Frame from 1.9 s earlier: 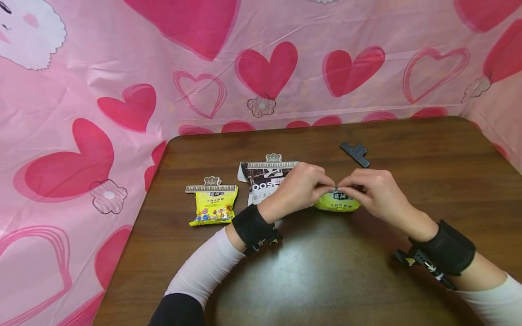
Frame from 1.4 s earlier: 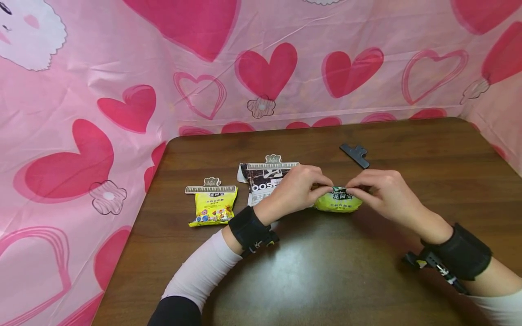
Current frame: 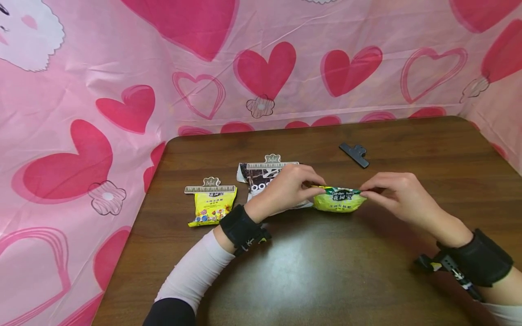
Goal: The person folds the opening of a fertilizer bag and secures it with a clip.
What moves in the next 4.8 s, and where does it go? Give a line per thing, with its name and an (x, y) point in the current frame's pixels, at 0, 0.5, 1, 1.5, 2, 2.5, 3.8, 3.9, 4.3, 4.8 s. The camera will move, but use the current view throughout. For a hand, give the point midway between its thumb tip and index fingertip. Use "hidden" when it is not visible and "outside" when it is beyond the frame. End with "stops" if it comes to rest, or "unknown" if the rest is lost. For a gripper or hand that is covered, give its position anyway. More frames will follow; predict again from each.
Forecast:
right hand: (362, 196) (364, 196) (364, 195) (365, 194) (366, 159) (360, 145) (360, 152) (360, 151) (362, 150) (366, 152)

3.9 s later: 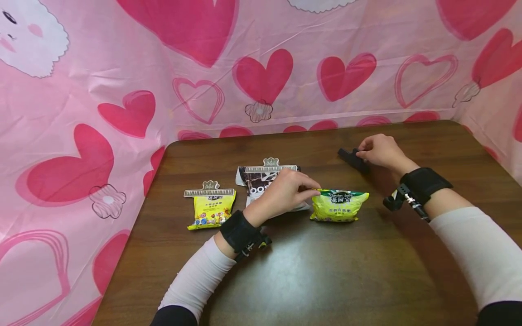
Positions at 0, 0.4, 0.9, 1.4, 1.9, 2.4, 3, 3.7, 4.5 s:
black bag clip: (353, 158) (355, 159) (358, 161) (358, 174) (355, 183) (353, 183) (350, 185) (348, 188) (343, 193)
right hand: (357, 154) (358, 153) (361, 154) (362, 169) (357, 181) (355, 183) (353, 185) (349, 186) (345, 190)

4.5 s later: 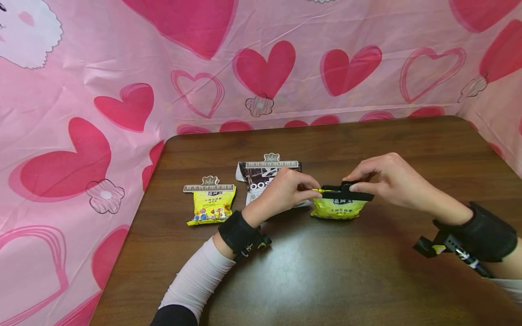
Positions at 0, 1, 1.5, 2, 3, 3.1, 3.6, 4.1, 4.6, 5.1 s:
yellow fertilizer bag: (338, 205) (338, 205) (338, 205) (338, 205) (338, 205) (337, 205) (345, 201) (358, 195) (362, 188) (361, 186)
black bag clip: (347, 192) (344, 193) (345, 193) (344, 193) (345, 192) (345, 192) (353, 187) (364, 177) (363, 167) (359, 164)
left hand: (319, 194) (317, 194) (317, 195) (318, 195) (319, 194) (319, 194) (328, 191) (341, 183) (339, 170) (334, 166)
right hand: (348, 188) (344, 189) (345, 190) (345, 192) (358, 202) (358, 201) (366, 192) (377, 182) (377, 171) (373, 167)

